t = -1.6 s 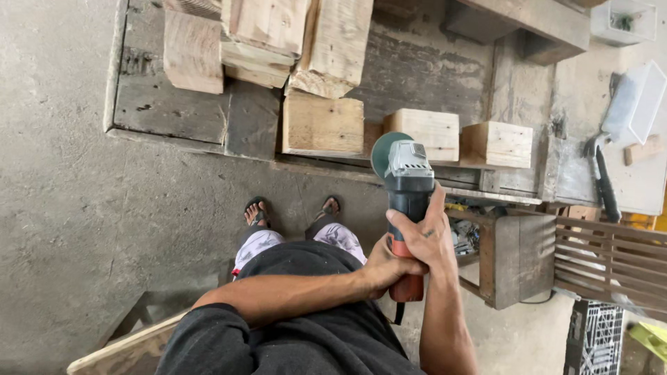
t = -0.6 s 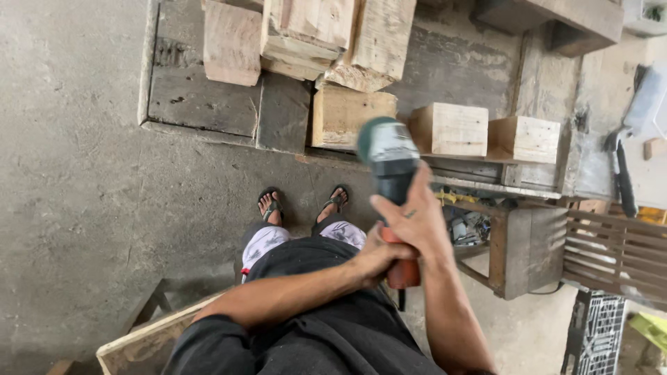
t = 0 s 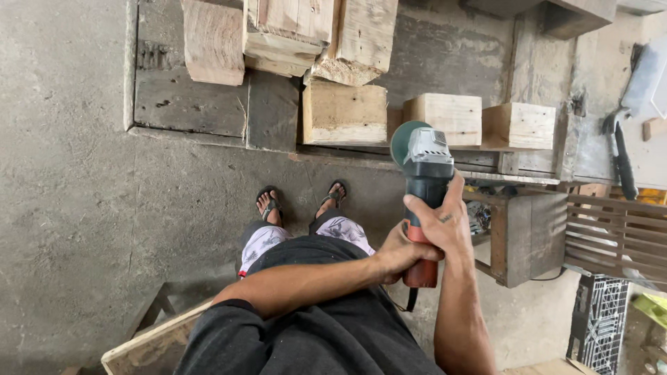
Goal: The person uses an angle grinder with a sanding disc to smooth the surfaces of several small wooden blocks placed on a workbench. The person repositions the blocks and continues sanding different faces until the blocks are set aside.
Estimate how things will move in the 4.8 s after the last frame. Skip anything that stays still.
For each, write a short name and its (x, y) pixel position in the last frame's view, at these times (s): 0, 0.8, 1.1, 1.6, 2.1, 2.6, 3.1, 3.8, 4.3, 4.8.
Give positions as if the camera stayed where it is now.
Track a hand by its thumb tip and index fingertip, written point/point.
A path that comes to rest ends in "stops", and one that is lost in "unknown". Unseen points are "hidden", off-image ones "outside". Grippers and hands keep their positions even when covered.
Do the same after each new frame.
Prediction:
angle grinder with sanding disc: (425, 191) (376, 181) (394, 176) (378, 174) (364, 164) (363, 169) (361, 174) (416, 167) (419, 162) (417, 186)
left hand: (440, 254)/(436, 230) (411, 241)/(409, 215) (425, 239)/(419, 213) (415, 234)/(412, 209) (405, 223)/(402, 201) (404, 228)/(401, 206) (399, 237)/(400, 216) (442, 227)/(439, 209) (450, 223)/(438, 199) (448, 242)/(437, 220)
right hand: (408, 197)/(450, 165) (366, 194)/(397, 150) (375, 188)/(409, 147) (366, 188)/(400, 149) (354, 180)/(384, 135) (352, 188)/(382, 138) (349, 191)/(381, 144) (402, 179)/(434, 148) (407, 172)/(430, 139) (406, 193)/(429, 153)

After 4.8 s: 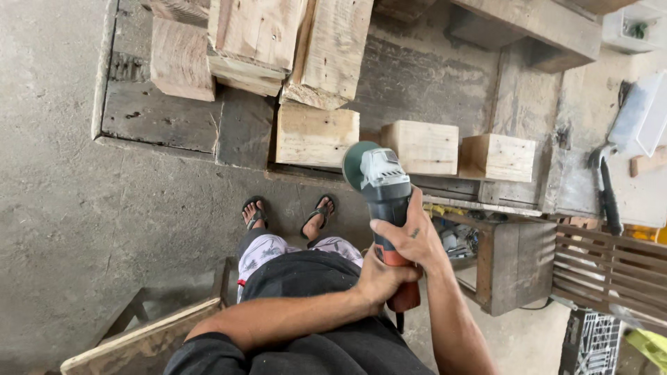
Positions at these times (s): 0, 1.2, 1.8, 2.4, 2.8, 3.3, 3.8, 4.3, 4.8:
angle grinder with sanding disc: (389, 211) (529, 253) (543, 278) (484, 209) (447, 189) (438, 186) (424, 180) (405, 172) (431, 168)
wooden plank with three attached blocks: (421, 148) (413, 146) (463, 164) (474, 172) stops
left hand: (416, 272)/(408, 247) (408, 197)/(428, 127) (450, 196)/(481, 143) (491, 282)/(476, 243) (460, 254)/(463, 236) (450, 254)/(455, 233) (446, 251)/(446, 231) (437, 240)/(436, 221) (473, 227)/(468, 212)
right hand: (375, 219)/(403, 179) (522, 263)/(521, 241) (540, 283)/(543, 264) (476, 224)/(485, 191) (430, 193)/(476, 166) (419, 190)/(463, 167) (408, 185)/(442, 158) (391, 181)/(427, 152) (419, 169)/(441, 151)

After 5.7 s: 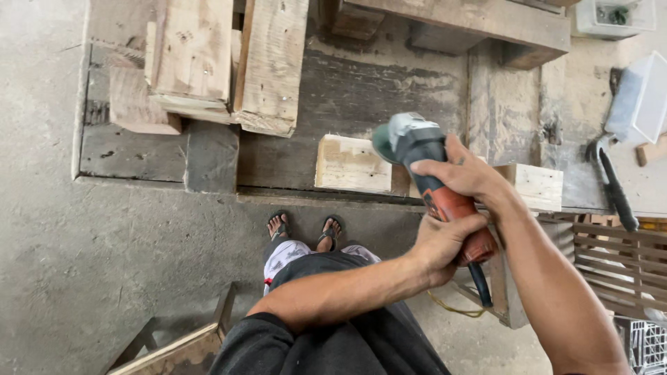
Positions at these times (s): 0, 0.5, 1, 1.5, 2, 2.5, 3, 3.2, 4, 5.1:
angle grinder with sanding disc: (431, 172) (379, 168) (452, 182) (406, 199) (387, 185) (380, 198) (376, 192) (399, 196) (410, 195) (412, 196)
left hand: (481, 218)/(476, 205) (432, 199)/(429, 192) (495, 214)/(493, 218) (424, 271)/(425, 246) (411, 251)/(412, 231) (411, 266)/(412, 243) (411, 259)/(414, 236) (421, 263)/(423, 241) (425, 257)/(430, 238) (427, 262)/(433, 243)
right hand: (420, 168)/(438, 154) (361, 160)/(382, 150) (434, 167)/(451, 163) (391, 205)/(435, 173) (371, 190)/(406, 158) (365, 209)/(403, 173) (361, 203)/(392, 166) (378, 199)/(419, 169) (388, 192)/(441, 165) (392, 198)/(440, 171)

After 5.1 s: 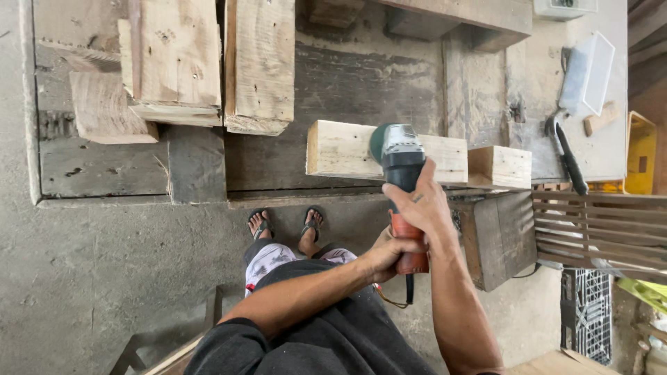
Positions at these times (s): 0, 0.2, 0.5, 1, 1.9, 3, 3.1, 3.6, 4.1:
angle grinder with sanding disc: (403, 185) (374, 183) (376, 182) (365, 178) (360, 201) (442, 201) (463, 211) (487, 291) (493, 305)
left hand: (424, 247)/(426, 228) (406, 242)/(410, 223) (405, 240)/(409, 221) (402, 234)/(405, 220) (392, 263)/(396, 241) (449, 265)/(439, 239) (451, 271)/(435, 242) (471, 275)/(475, 239) (444, 194)/(475, 150)
right hand: (385, 188)/(428, 159) (362, 192)/(398, 150) (360, 188)/(398, 147) (351, 186)/(384, 148) (345, 213)/(377, 170) (432, 221)/(436, 191) (458, 227)/(451, 205) (492, 289)/(490, 280) (499, 304)/(495, 293)

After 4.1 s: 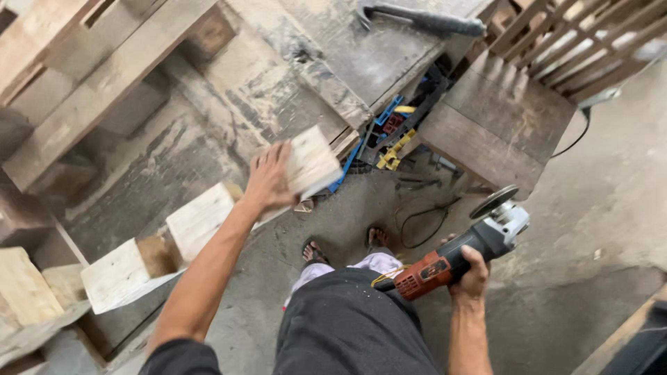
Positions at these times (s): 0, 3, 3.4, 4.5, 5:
angle grinder with sanding disc: (464, 253) hidden (463, 205) (375, 244) (410, 254)
wooden plank with three attached blocks: (206, 222) (193, 208) (197, 202) (200, 172) (185, 197)
left hand: (298, 198)/(286, 136) (234, 187)/(167, 203) (217, 169)/(164, 215) (292, 193)/(292, 123) (300, 207)/(304, 147)
right hand: (466, 250)/(465, 234) (354, 172)/(352, 169) (457, 199)/(451, 191) (365, 241)/(360, 234) (406, 245)/(398, 234)

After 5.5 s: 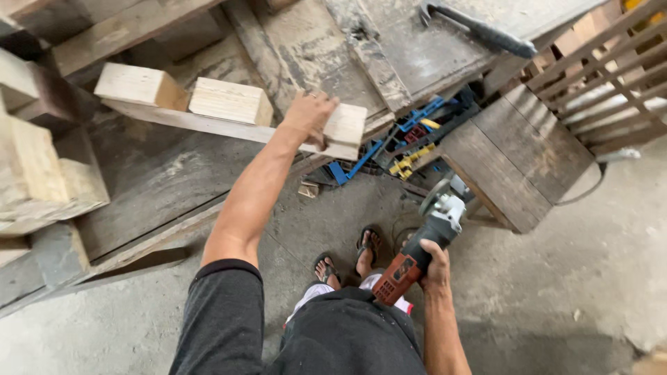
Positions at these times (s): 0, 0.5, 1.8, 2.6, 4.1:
angle grinder with sanding disc: (422, 245) (423, 248) (406, 252) (385, 238) (376, 233)
wooden plank with three attached blocks: (229, 111) (229, 122) (222, 154) (239, 152) (243, 150)
left hand: (326, 155)/(351, 94) (320, 164)/(338, 120) (310, 201)/(305, 121) (283, 189)/(304, 124) (281, 189)/(303, 121)
right hand: (423, 237)/(416, 228) (421, 240)/(414, 229) (401, 245)/(396, 236) (375, 239)/(362, 224) (363, 227)/(362, 213)

